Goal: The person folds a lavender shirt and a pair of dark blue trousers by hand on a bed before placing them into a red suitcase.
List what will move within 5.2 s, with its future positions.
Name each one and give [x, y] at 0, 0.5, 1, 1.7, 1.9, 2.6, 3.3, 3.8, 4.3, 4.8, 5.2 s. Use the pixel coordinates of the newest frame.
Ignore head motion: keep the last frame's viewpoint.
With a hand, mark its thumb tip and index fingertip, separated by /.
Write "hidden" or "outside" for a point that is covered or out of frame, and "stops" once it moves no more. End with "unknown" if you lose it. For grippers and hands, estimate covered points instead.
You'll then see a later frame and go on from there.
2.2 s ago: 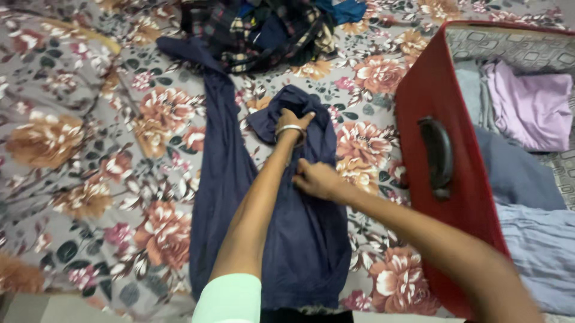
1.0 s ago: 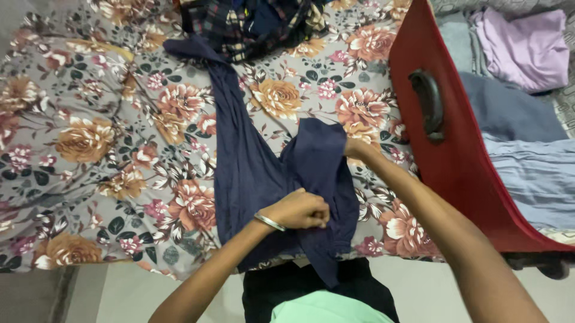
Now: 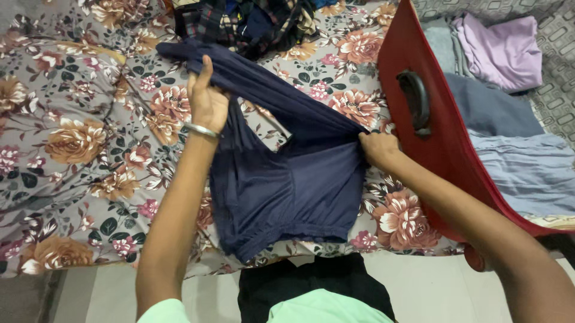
dark blue trousers: [283, 163] [287, 161] [288, 161] [290, 159] [292, 163] [288, 169] [290, 165] [283, 165] [296, 151] [296, 161] [288, 142]
left hand: [208, 63]/[204, 52] [250, 67]/[245, 51] [267, 71]/[271, 59] [266, 64]/[255, 63] [296, 95]/[305, 98] [299, 146]/[287, 134] [299, 175]/[299, 165] [310, 61]/[309, 40] [324, 114]/[313, 97] [304, 149]/[295, 122] [253, 144]/[230, 127]
right hand: [367, 149]/[364, 141] [296, 125]/[302, 96] [283, 81]/[286, 67] [328, 54]/[330, 47] [323, 85]/[317, 98] [323, 121]/[319, 109] [340, 178]/[329, 180] [343, 62]/[348, 60] [323, 107]/[340, 84] [332, 110]/[336, 87] [281, 127]/[283, 106]

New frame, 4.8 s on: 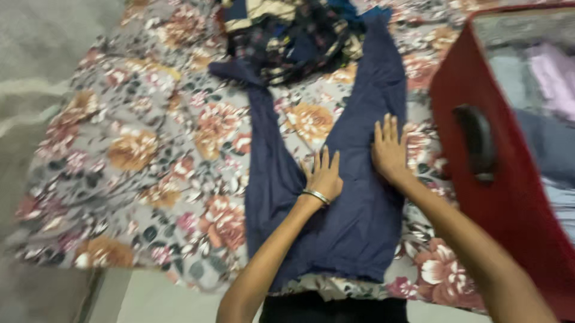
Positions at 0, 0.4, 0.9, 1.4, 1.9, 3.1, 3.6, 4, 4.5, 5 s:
dark blue trousers: [328, 193] [322, 174] [322, 180] [308, 169] [314, 159] [292, 238] [304, 218] [319, 221] [323, 248] [331, 201]
left hand: [338, 182]/[331, 153] [286, 172]/[266, 152] [239, 122]/[237, 109] [278, 79]/[280, 61] [250, 62]/[247, 26] [260, 141]/[254, 119] [225, 115]/[231, 115] [304, 157]/[285, 157] [233, 123]/[278, 118] [273, 142]/[260, 128]
right hand: [371, 143]/[378, 120] [317, 156]/[321, 135] [281, 134]/[278, 121] [269, 81]/[272, 74] [292, 93]/[291, 90] [242, 129]/[241, 118] [301, 109]/[290, 94] [304, 123]/[292, 111] [283, 150]/[283, 127] [310, 150]/[311, 121]

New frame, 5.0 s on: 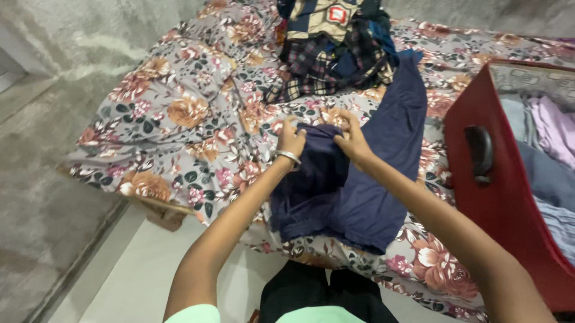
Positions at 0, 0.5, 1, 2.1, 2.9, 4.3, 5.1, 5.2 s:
dark blue trousers: [349, 175] [349, 175] [343, 176] [334, 169] [345, 171] [332, 176] [339, 168] [344, 165]
left hand: [306, 131]/[297, 120] [322, 147]/[324, 122] [313, 138]/[315, 139] [296, 108]/[289, 100] [292, 118]/[271, 115] [288, 210]/[263, 187] [318, 223]/[310, 184] [336, 221]/[331, 181]
right hand: [337, 139]/[341, 116] [325, 145]/[319, 144] [328, 143]/[329, 115] [320, 94]/[321, 90] [313, 131]/[322, 127] [258, 149]/[278, 143] [292, 128]/[304, 125] [298, 132]/[310, 129]

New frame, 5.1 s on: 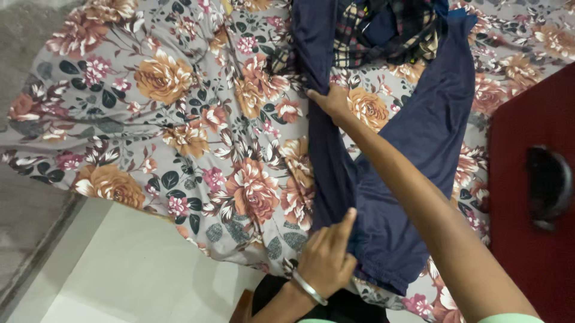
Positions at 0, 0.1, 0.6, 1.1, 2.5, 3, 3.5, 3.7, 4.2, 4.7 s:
dark blue trousers: [373, 170] [381, 168] [403, 145] [399, 144] [423, 156] [406, 157] [406, 157] [396, 162] [399, 163] [408, 157]
left hand: [347, 255]/[347, 210] [371, 256]/[377, 211] [407, 270]/[445, 246] [409, 277]/[446, 260] [433, 311]/[427, 275] [393, 133]/[388, 132] [346, 46]/[334, 61] [325, 51]/[317, 58] [326, 55]/[310, 45] [335, 47]/[330, 40]
right hand: [311, 96]/[327, 93] [319, 103]/[334, 99] [393, 79]/[393, 83] [443, 90]/[451, 94] [437, 151]/[449, 136] [433, 145]/[445, 135] [418, 133]/[431, 118] stops

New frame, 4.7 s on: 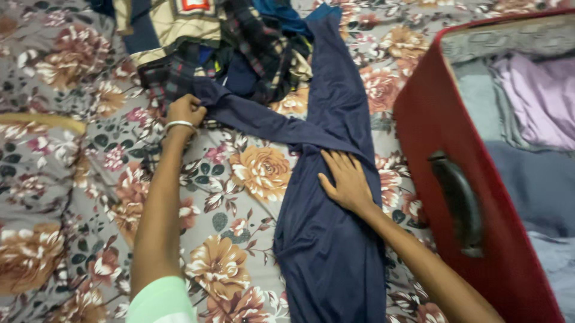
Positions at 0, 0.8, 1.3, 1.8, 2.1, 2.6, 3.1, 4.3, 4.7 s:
dark blue trousers: [331, 193] [331, 188] [329, 175] [341, 178] [331, 183] [336, 174] [333, 177] [335, 177] [338, 170]
left hand: [205, 107]/[198, 101] outside outside [349, 23]/outside [338, 46]/[328, 29] [316, 7]/outside [330, 34]/[319, 30] [353, 38]/[350, 36] [351, 38]/[336, 27]
right hand: [320, 175]/[326, 150] [329, 135]/[348, 114] [331, 133]/[348, 113] [333, 130]/[357, 105] [331, 132]/[355, 105] [327, 132]/[347, 111] stops

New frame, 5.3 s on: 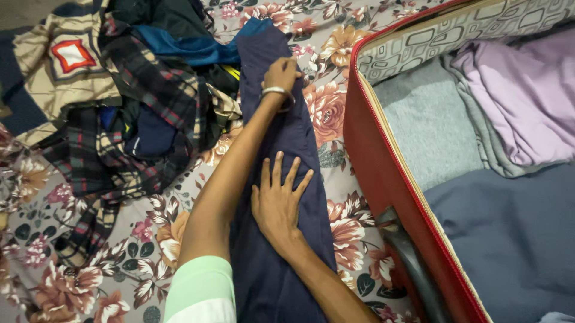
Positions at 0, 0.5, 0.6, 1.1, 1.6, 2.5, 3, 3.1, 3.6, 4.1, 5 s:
dark blue trousers: [280, 224] [291, 220] [292, 218] [285, 235] [286, 268] [274, 285] outside outside outside outside outside
left hand: [294, 61]/[292, 61] [295, 80]/[275, 60] [298, 80]/[276, 61] [287, 237]/[266, 199] [274, 250]/[255, 220] outside/[256, 317] outside outside outside outside outside
right hand: [254, 189]/[269, 160] [256, 191]/[265, 153] [257, 191]/[266, 157] [247, 193]/[267, 161] [277, 196]/[278, 182] outside/[327, 319] outside outside outside outside outside

